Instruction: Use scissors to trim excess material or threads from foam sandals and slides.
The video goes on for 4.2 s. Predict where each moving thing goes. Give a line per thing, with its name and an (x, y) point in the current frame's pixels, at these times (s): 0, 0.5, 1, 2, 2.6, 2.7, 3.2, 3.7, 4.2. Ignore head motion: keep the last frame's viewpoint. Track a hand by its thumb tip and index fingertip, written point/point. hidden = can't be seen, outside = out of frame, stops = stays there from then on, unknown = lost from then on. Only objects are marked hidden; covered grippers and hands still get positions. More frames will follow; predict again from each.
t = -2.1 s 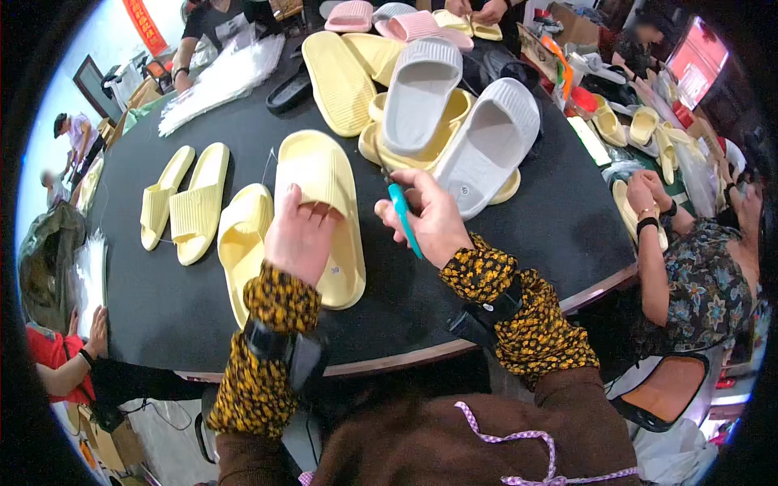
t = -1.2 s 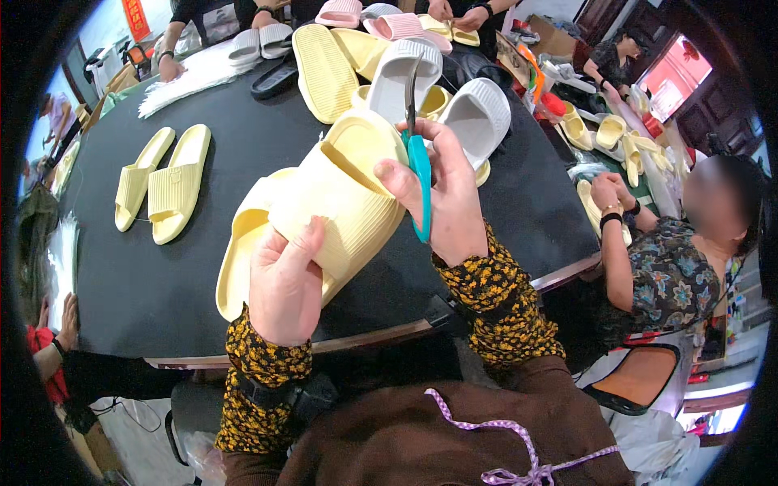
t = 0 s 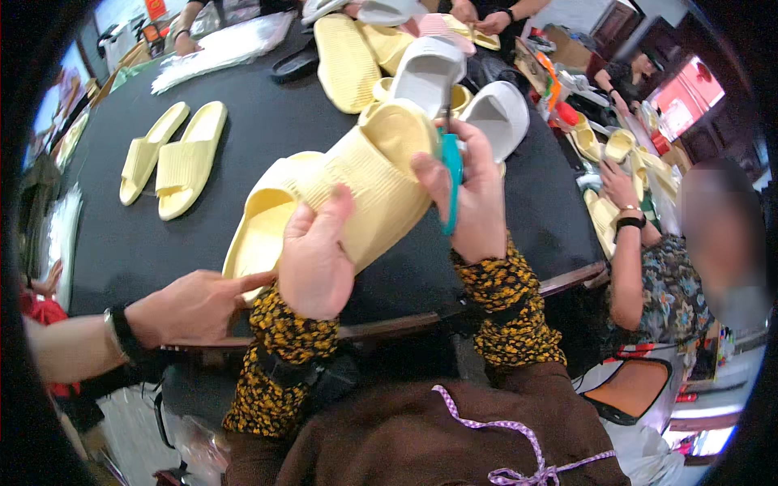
teal-handled scissors: (450, 156) (464, 159) (441, 157) (444, 156) (397, 170) (397, 172) (380, 185) stops
yellow foam slide with lettered strap: (367, 188) (362, 204) (357, 218) (355, 230) (343, 262) (351, 272) (340, 274) stops
left hand: (338, 191)/(343, 166) (361, 275)/(352, 239) (295, 315)/(282, 288) (317, 325)/(295, 294) (320, 329)/(299, 293) (312, 322)/(300, 293) (320, 311)/(308, 266) (315, 297)/(308, 265) (316, 279)/(311, 253)
right hand: (416, 157)/(439, 124) (435, 159)/(449, 136) (419, 156)/(429, 145) (417, 156)/(422, 142) (379, 175)/(378, 170) (377, 176)/(375, 173) (361, 196)/(360, 179) (362, 210)/(357, 177) (361, 214)/(355, 180)

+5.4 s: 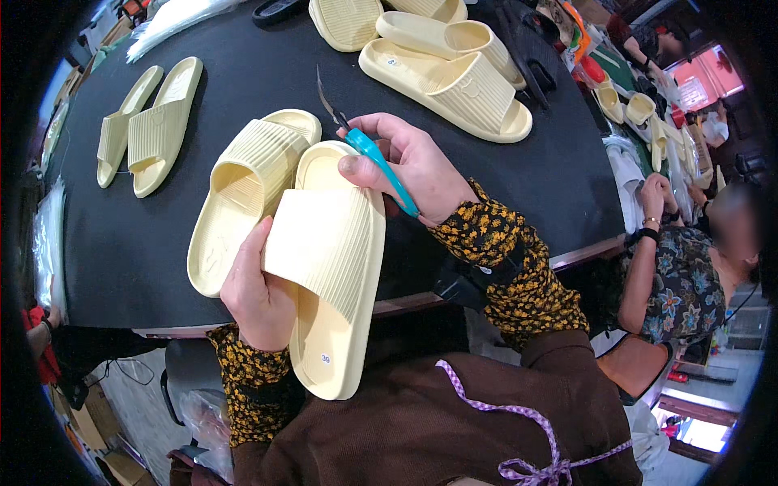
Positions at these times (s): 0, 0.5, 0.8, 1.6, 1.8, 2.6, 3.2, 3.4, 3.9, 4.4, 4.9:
teal-handled scissors: (362, 146) (364, 142) (366, 141) (396, 114) (400, 107) (407, 103) (408, 102) (406, 103) (405, 106) (421, 105) (455, 96)
yellow foam slide with lettered strap: (331, 261) (340, 255) (344, 257) (346, 219) (351, 215) (350, 210) (348, 214) (349, 211) (348, 213) (364, 205) (362, 197)
yellow foam slide with ribbed strap: (243, 197) (243, 197) (243, 197) (266, 202) (268, 200) (269, 166) (269, 166) (269, 166) (269, 166) (269, 166) (273, 186)
left hand: (271, 252)/(265, 220) (284, 257)/(298, 211) (282, 255)/(293, 209) (236, 244)/(225, 222) (243, 245)/(233, 224) (320, 228)/(308, 173) (307, 209)/(310, 171) (318, 201)/(320, 164) (317, 202)/(311, 168) (318, 247)/(289, 194) (324, 191)/(300, 166)
right hand: (339, 165)/(342, 134) (346, 166)/(349, 133) (352, 168)/(354, 136) (375, 127)/(386, 101) (377, 124)/(390, 91) (379, 121)/(389, 84) (381, 117)/(389, 87) (379, 120)/(387, 87) (379, 118)/(388, 89) (396, 117)/(404, 90) (430, 96)/(444, 74)

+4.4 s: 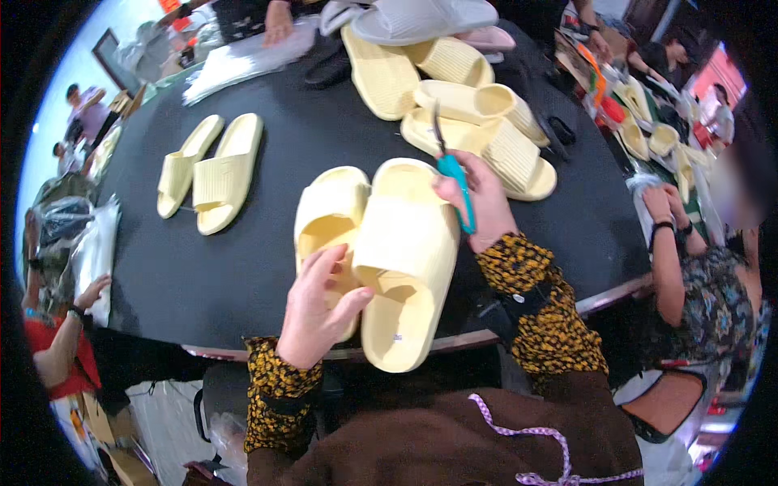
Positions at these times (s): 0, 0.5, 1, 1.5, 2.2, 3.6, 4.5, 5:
teal-handled scissors: (452, 170) (480, 160) (463, 158) (445, 170) (555, 170) (384, 184) (385, 191) (397, 174)
yellow foam slide with lettered strap: (406, 258) (404, 251) (404, 251) (369, 205) (558, 95) (578, 173) stops
yellow foam slide with ribbed strap: (328, 231) (331, 238) (344, 190) (321, 136) (498, 51) (518, 117) stops
yellow bear slide with size sticker: (226, 174) (226, 174) (226, 174) (226, 174) (226, 174) (226, 174) (199, 171) (264, 191)
yellow bear slide: (185, 166) (185, 166) (185, 166) (185, 166) (185, 166) (185, 166) (177, 149) (263, 119)
left hand: (366, 291)/(343, 246) (372, 245)/(352, 223) (358, 213)/(353, 194) (316, 189)/(319, 148) (509, 85)/(501, 76) (214, 176)/(209, 157) (190, 180)/(176, 169) (223, 138)/(240, 142)
right hand: (432, 182)/(438, 156) (458, 163)/(470, 140) (447, 165)/(459, 135) (429, 178)/(443, 144) (531, 175)/(547, 128) (367, 199)/(366, 167) (371, 199)/(375, 175) (381, 187)/(391, 159)

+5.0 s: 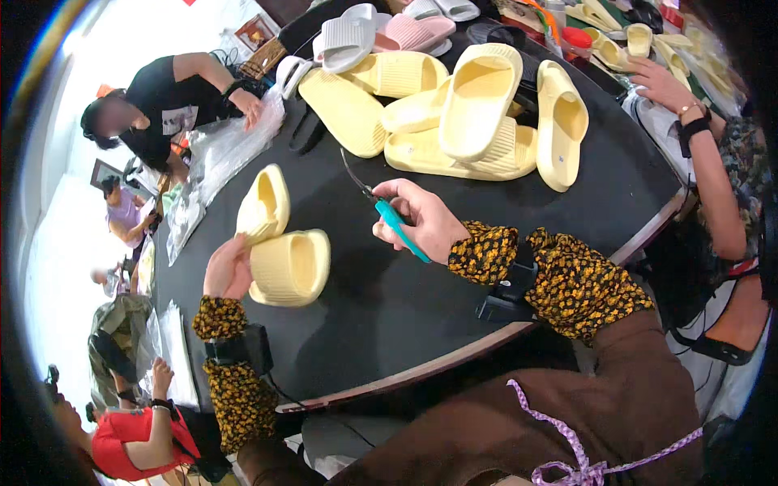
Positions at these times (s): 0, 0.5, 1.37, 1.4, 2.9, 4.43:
teal-handled scissors: (387, 213) (379, 213) (383, 234) (383, 235) (383, 231) (390, 202)
yellow bear slide with size sticker: (289, 267) (355, 254) (321, 221) (321, 222) (332, 221) (334, 237)
yellow bear slide: (264, 207) (317, 205) (277, 181) (276, 182) (284, 185) (304, 178)
left hand: (239, 235)/(255, 232) (319, 222)/(326, 204) (301, 240)/(280, 199) (300, 241)/(279, 200) (317, 245)/(288, 203) (329, 250)/(312, 207)
right hand: (375, 231)/(377, 200) (369, 231)/(370, 199) (383, 249)/(380, 220) (382, 250)/(380, 221) (382, 242)/(384, 216) (391, 214)/(389, 181)

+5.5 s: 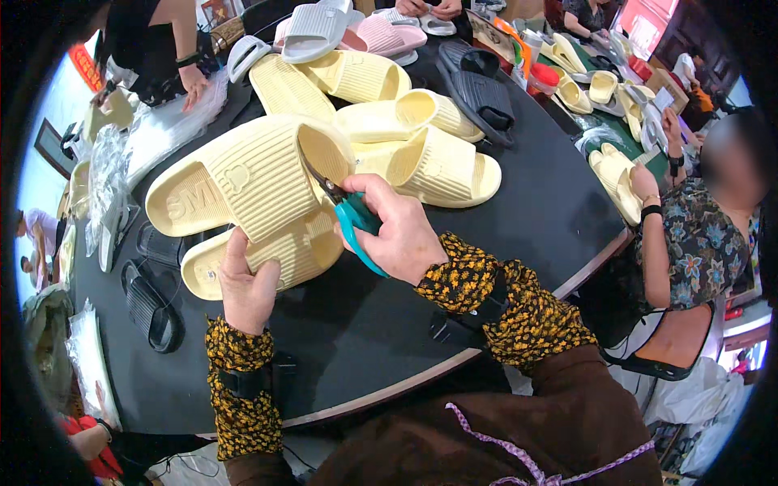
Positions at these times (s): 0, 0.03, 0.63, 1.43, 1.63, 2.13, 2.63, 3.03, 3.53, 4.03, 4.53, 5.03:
teal-handled scissors: (348, 210) (347, 210) (344, 228) (339, 241) (344, 240) (371, 208) (342, 229) (341, 234) (350, 221) (349, 219) (402, 164) (444, 139)
yellow bear slide with size sticker: (277, 255) (277, 255) (266, 238) (271, 237) (276, 240) (280, 240) (277, 235) (285, 234) (282, 234) (280, 233) (275, 256) (235, 249)
yellow bear slide: (249, 177) (249, 178) (209, 183) (217, 181) (220, 184) (223, 181) (218, 182) (224, 182) (226, 179) (226, 180) (269, 174) (315, 151)
left hand: (267, 263)/(258, 214) (267, 263)/(257, 214) (246, 253)/(216, 203) (253, 248)/(224, 204) (261, 249)/(236, 203) (270, 247)/(244, 201) (267, 256)/(237, 204) (269, 260)/(241, 208) (269, 261)/(238, 208) (269, 262)/(236, 209) (264, 267)/(264, 228) (261, 282)/(262, 235)
right hand: (341, 225)/(348, 187) (341, 225)/(348, 188) (344, 243)/(344, 207) (340, 254)/(338, 223) (344, 255)/(340, 220) (352, 224)/(357, 186) (333, 250)/(324, 223) (334, 247)/(318, 241) (340, 230)/(326, 231) (343, 229)/(327, 227) (373, 180)/(389, 140) (418, 144)/(431, 114)

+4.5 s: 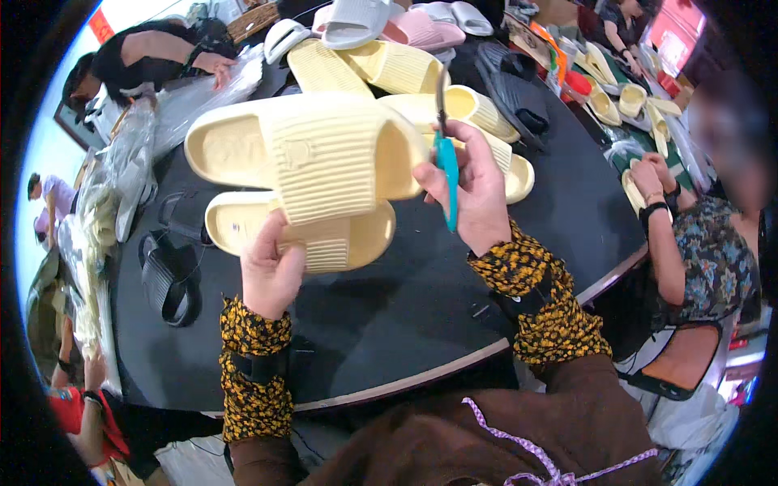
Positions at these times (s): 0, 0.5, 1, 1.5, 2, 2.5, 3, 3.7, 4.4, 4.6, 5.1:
teal-handled scissors: (445, 156) (486, 135) (482, 137) (441, 161) (441, 175) (445, 173) (395, 198) (413, 186) (434, 173) (443, 178) (445, 181)
yellow bear slide with size sticker: (304, 237) (265, 226) (257, 251) (260, 294) (260, 295) (263, 294) (264, 288) (325, 144) (397, 114) (419, 112) (419, 117)
yellow bear slide: (310, 152) (355, 135) (353, 188) (370, 236) (350, 247) (367, 255) (390, 266) (424, 77) (456, 43) (466, 56) (465, 62)
left hand: (295, 246)/(298, 206) (291, 259)/(298, 212) (259, 313)/(263, 309) (210, 299)/(208, 280) (219, 309)/(219, 297) (213, 303)/(214, 288) (209, 284)/(216, 270) (268, 164)/(274, 151) (355, 129)/(362, 119) (379, 129)/(380, 116) (323, 108)/(309, 97)
right hand: (416, 168)/(433, 131) (462, 137)/(475, 110) (458, 152)/(459, 115) (428, 185)/(419, 153) (432, 201)/(421, 171) (437, 205)/(421, 170) (387, 226)/(374, 189) (397, 196)/(397, 161) (417, 183)/(420, 154) (421, 180)/(423, 154) (425, 184)/(428, 157)

